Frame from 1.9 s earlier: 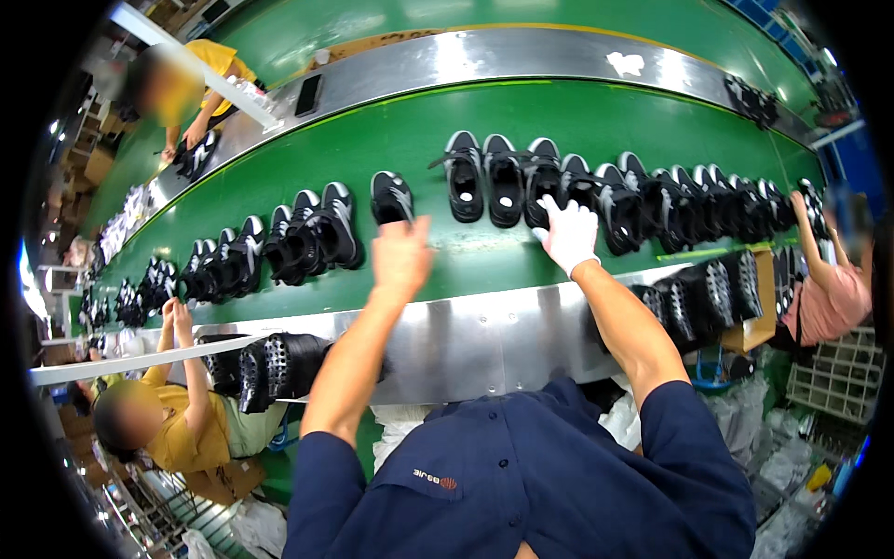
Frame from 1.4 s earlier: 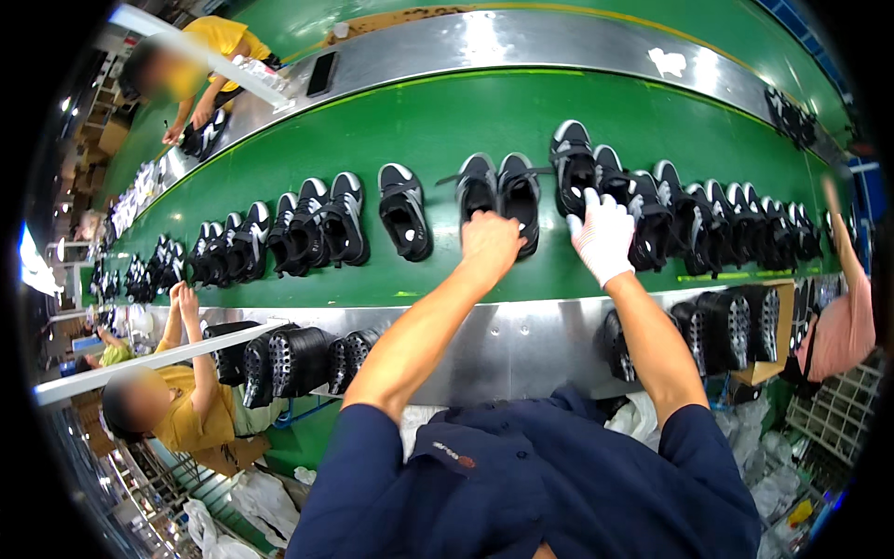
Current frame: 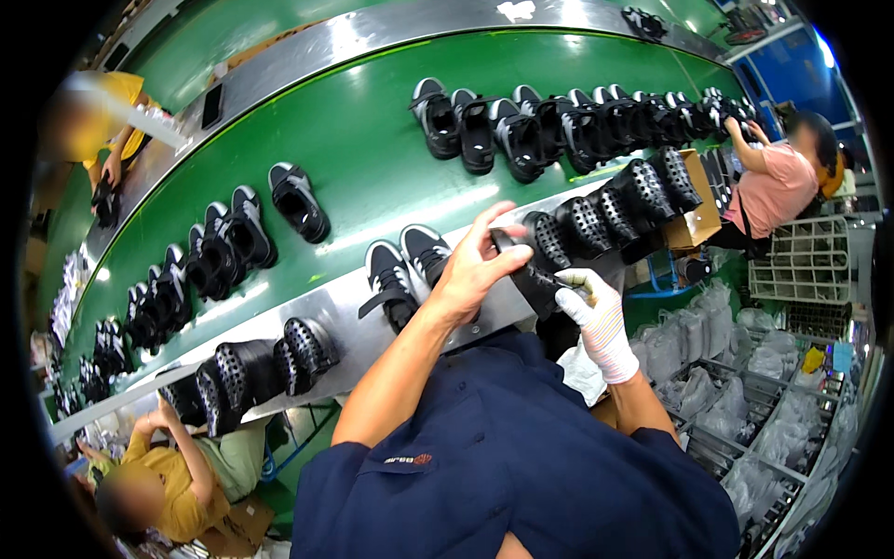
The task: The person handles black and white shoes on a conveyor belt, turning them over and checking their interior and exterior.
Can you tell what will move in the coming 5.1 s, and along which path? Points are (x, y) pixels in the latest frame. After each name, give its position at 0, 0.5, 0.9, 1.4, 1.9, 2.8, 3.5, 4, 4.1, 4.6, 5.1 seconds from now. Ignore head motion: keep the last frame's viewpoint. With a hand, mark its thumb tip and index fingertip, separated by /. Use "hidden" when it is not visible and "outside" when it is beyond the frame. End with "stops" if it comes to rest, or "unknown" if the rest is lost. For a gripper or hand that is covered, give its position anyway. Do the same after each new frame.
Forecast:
black and white strap sneaker: (393, 284) (393, 284) (393, 284) (393, 284) (410, 275) (391, 284) (416, 273) (411, 272) (409, 272) (409, 283) (406, 275)
black and white strap sneaker: (434, 266) (437, 267) (449, 256) (449, 250) (457, 262) stops
black perforated plastic shoe insert: (528, 274) (478, 310) (464, 276) hidden hidden hidden hidden hidden hidden hidden hidden
black perforated plastic shoe insert: (313, 344) (313, 344) (313, 344) (313, 344) (313, 344) (375, 330) (447, 338) (454, 320) (450, 316) (429, 304) hidden
left hand: (519, 254)/(504, 214) (443, 283)/(430, 260) (457, 262)/(451, 258) (448, 275)/(425, 229) (423, 312)/(406, 295) (380, 378)/(353, 369) (427, 300)/(426, 298) (431, 295)/(426, 279) (428, 289)/(421, 286) (410, 286)/(409, 283) (407, 305)/(387, 270)
right hand: (560, 288)/(561, 274) (494, 325)/(512, 317) (467, 285)/(473, 275) (468, 267)/(474, 261) (470, 274)/(478, 266) (380, 344)/(377, 328) (453, 354)/(479, 340) (475, 329)/(493, 321) (473, 321)/(490, 314) (440, 320)/(446, 295) (432, 297)/(444, 285)

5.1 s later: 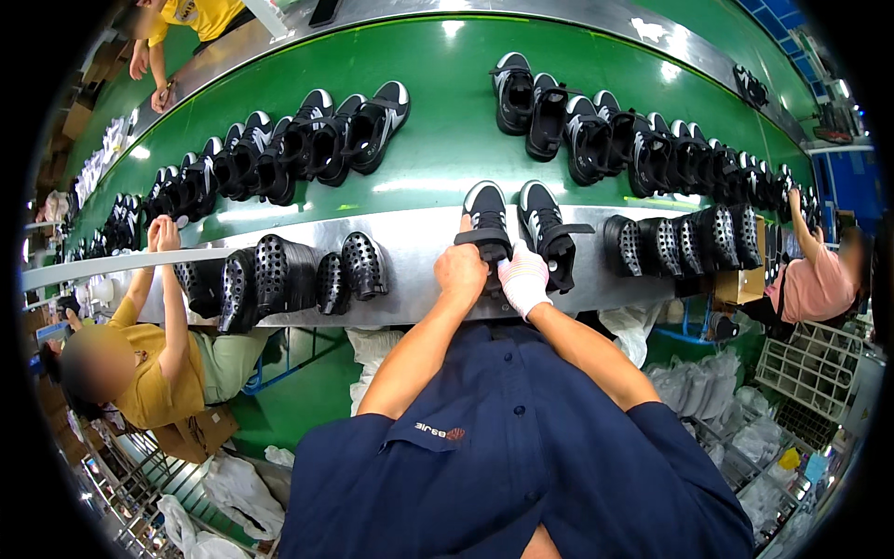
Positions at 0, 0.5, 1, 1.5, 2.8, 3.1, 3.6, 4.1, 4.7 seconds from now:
black and white strap sneaker: (486, 231) (483, 229) (477, 266) (470, 279) (438, 232) (434, 229) (441, 236) stops
black and white strap sneaker: (546, 236) (546, 236) (546, 236) (546, 236) (546, 236) (546, 236) (536, 242) (524, 238) (538, 242)
left hand: (476, 260)/(469, 219) (499, 259)/(501, 250) (440, 291)/(429, 247) (442, 290)/(467, 241) (438, 263)/(423, 251) (437, 254)/(437, 248) (526, 278)/(517, 262) (517, 251)/(506, 255) (517, 257)/(515, 264)
right hand: (503, 260)/(517, 253) (501, 257)/(511, 254) (516, 294)/(512, 265) (498, 298)/(499, 290) (461, 267)/(480, 258) (451, 261)/(461, 261) (521, 269)/(533, 267) (529, 270)/(527, 271) (535, 249)/(537, 258)

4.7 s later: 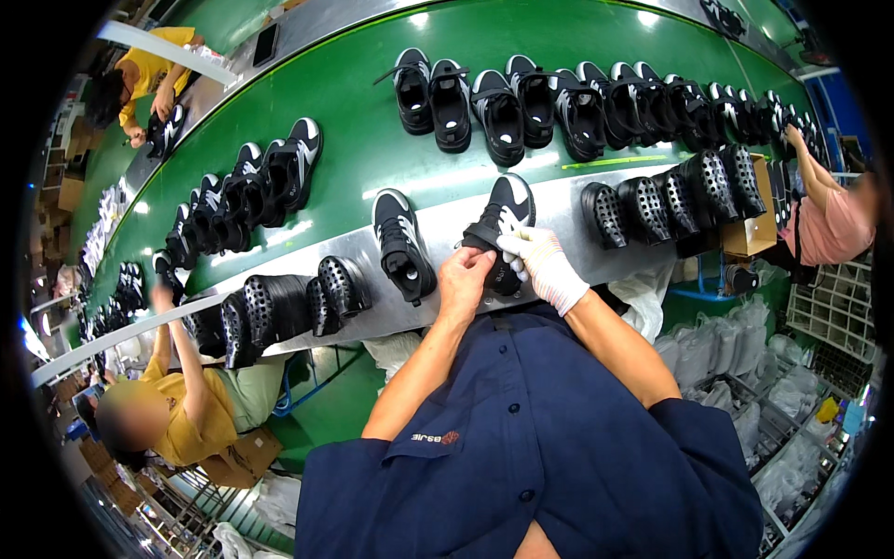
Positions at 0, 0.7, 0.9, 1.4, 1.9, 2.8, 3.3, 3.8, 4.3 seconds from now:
black and white strap sneaker: (402, 246) (402, 246) (402, 246) (402, 246) (402, 246) (358, 219) (312, 156) (292, 166) (292, 166)
black and white strap sneaker: (501, 231) (502, 231) (499, 231) (508, 228) (500, 226) (404, 202) (346, 154) (322, 163) (322, 163)
black and white strap sneaker: (413, 91) (413, 91) (413, 91) (413, 91) (413, 91) (413, 91) (413, 91) (374, 83) (385, 174)
black and white strap sneaker: (450, 106) (450, 106) (450, 106) (450, 106) (450, 106) (450, 106) (450, 106) (412, 95) (436, 175)
black and white strap sneaker: (499, 119) (499, 119) (499, 119) (499, 119) (499, 119) (499, 119) (499, 119) (499, 119) (488, 92)
black and white strap sneaker: (531, 101) (531, 101) (531, 101) (531, 101) (531, 101) (531, 101) (531, 101) (520, 74) (511, 89)
black and white strap sneaker: (578, 115) (578, 115) (578, 115) (578, 115) (578, 115) (578, 115) (571, 78) (558, 98) (558, 98)
black and white strap sneaker: (603, 105) (603, 105) (603, 105) (603, 105) (603, 105) (603, 105) (599, 69) (582, 83) (582, 83)
black perforated plastic shoe insert: (602, 215) (602, 215) (602, 215) (602, 215) (602, 215) (602, 215) (602, 215) (602, 215) (590, 233)
left hand: (486, 250)/(487, 256) (482, 249)/(482, 252) (482, 250)/(482, 251) (498, 257)/(490, 246) (502, 259)/(508, 245) (419, 254)/(405, 243) (351, 202)/(347, 175) (407, 163)/(412, 140) (450, 238)/(437, 224)
right hand: (499, 239)/(503, 248) (502, 254)/(505, 263) (503, 256)/(506, 266) (523, 261)/(543, 248) (518, 257)/(528, 251) (526, 149)/(534, 119) (570, 115)/(577, 109) (546, 117)/(556, 100) (520, 147)/(525, 123)

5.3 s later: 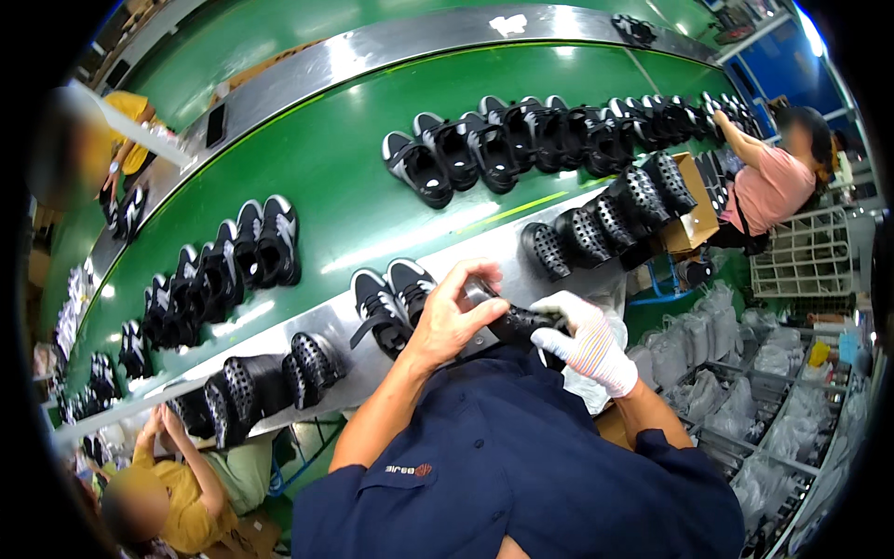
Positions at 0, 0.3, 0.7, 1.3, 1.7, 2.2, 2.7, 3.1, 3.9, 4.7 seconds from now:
black and white strap sneaker: (380, 310) (380, 310) (380, 310) (380, 310) (390, 307) (409, 293) (409, 293) (417, 289) (404, 292) (406, 297)
black and white strap sneaker: (418, 293) (418, 293) (440, 289) (442, 273) (445, 286) (451, 284) (463, 280) stops
black perforated plastic shoe insert: (513, 319) (475, 330) (465, 303) hidden hidden hidden hidden hidden hidden hidden
black perforated plastic shoe insert: (319, 361) (319, 361) (319, 361) (319, 361) (319, 361) (319, 361) (395, 342) (440, 352) (447, 322) (430, 310)
left hand: (503, 303)/(484, 260) (443, 307)/(421, 287) (448, 298)/(444, 295) (448, 293)/(421, 262) (420, 331)/(396, 313) (315, 398)/(296, 403) (398, 370)/(370, 356) (413, 315)/(416, 311) (429, 297)/(423, 293) (429, 322)/(398, 286)
right hand: (534, 339)/(536, 310) (483, 352)/(504, 348) (464, 313)/(475, 303) (464, 285)/(471, 277) (463, 295)/(470, 284) (467, 319)/(479, 315) (406, 356)/(399, 358) (443, 382)/(469, 352) (467, 334)/(482, 326) (434, 313)/(444, 294)

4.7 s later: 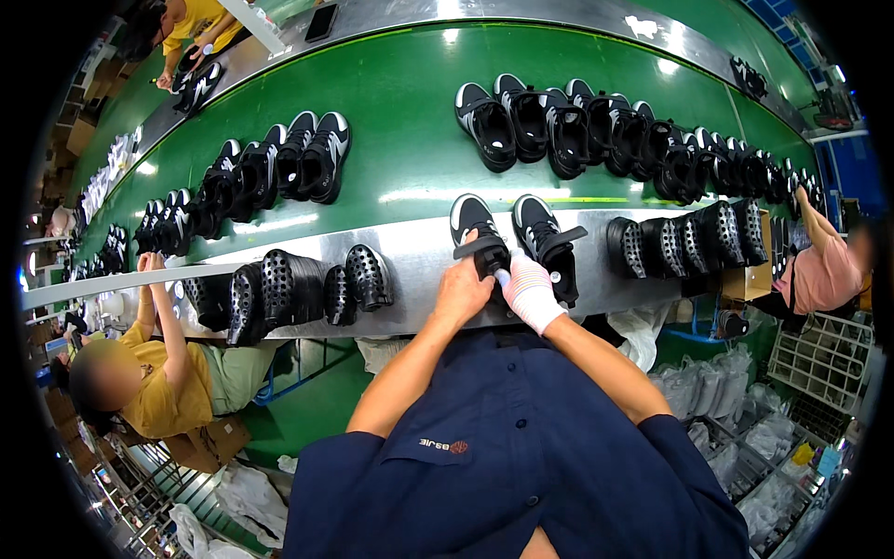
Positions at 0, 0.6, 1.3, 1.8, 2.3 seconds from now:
black and white strap sneaker: (481, 245) (464, 240) (400, 182) (364, 136) (364, 136)
black and white strap sneaker: (546, 249) (546, 249) (445, 178) (407, 134) (407, 134)
black and white strap sneaker: (485, 127) (485, 127) (485, 127) (485, 127) (478, 156)
black and white strap sneaker: (521, 117) (521, 117) (521, 117) (521, 117) (523, 158)
black and white strap sneaker: (564, 133) (564, 133) (564, 133) (555, 96) (555, 88)
black and white strap sneaker: (590, 120) (590, 120) (590, 120) (587, 95) (588, 95)
left hand: (491, 277)/(472, 231) (460, 258)/(454, 225) (448, 234)/(440, 224) (499, 176)/(503, 138) (527, 182)/(504, 179)
right hand: (498, 271)/(513, 255) (507, 277)/(526, 287) (568, 193)/(579, 156) (559, 134)/(572, 130) (620, 230)/(621, 228)

